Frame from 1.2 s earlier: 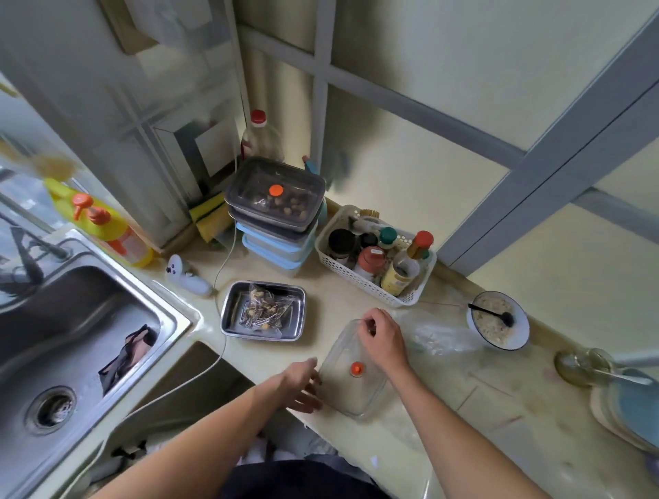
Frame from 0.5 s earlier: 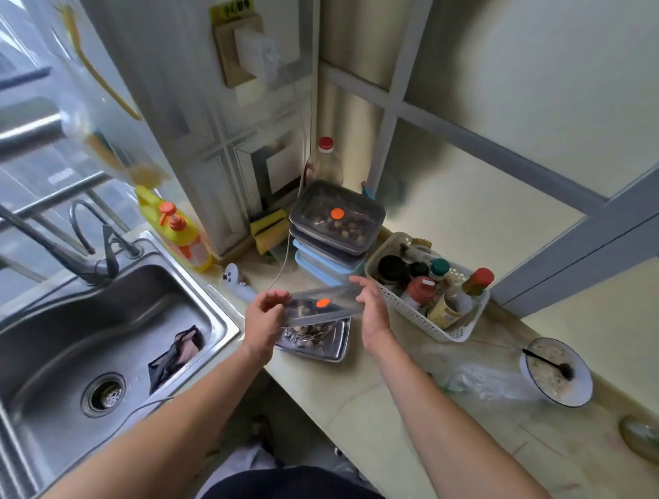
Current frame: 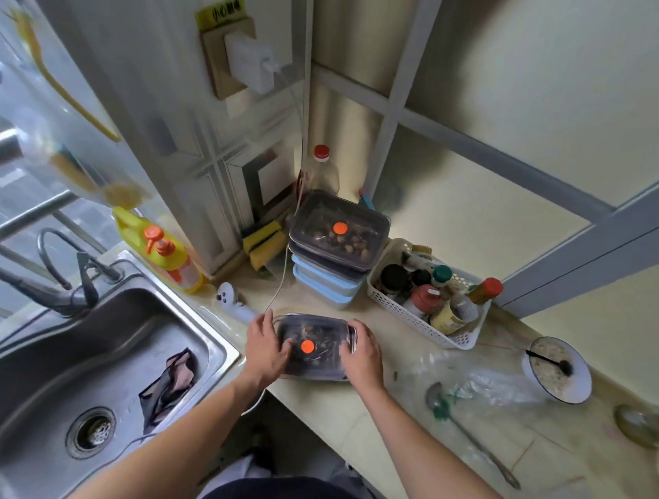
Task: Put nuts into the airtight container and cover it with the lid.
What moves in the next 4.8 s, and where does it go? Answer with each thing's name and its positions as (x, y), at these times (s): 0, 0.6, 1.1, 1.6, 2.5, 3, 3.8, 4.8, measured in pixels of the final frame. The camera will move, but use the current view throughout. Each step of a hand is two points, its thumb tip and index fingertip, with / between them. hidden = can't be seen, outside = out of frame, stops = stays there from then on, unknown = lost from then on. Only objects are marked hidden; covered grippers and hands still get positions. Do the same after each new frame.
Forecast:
clear lid with orange valve: (311, 347) (315, 345) (318, 347) (319, 345) (318, 344) (318, 346) (317, 348) (343, 212)
steel container of nuts: (312, 352) (315, 350) (318, 352) (318, 350) (317, 349) (318, 351) (316, 355) (341, 222)
left hand: (294, 341)/(271, 317) (309, 352)/(283, 309) (301, 344)/(287, 310) (322, 382)/(306, 312) (328, 373)/(307, 316) (327, 359)/(305, 312) (277, 346)/(275, 352) (298, 215)/(298, 203)
right hand: (346, 346)/(349, 326) (352, 340)/(353, 334) (356, 335)/(360, 339) (326, 334)/(348, 313) (320, 332)/(346, 310) (322, 338)/(343, 312) (354, 359)/(361, 375) (382, 236)/(385, 242)

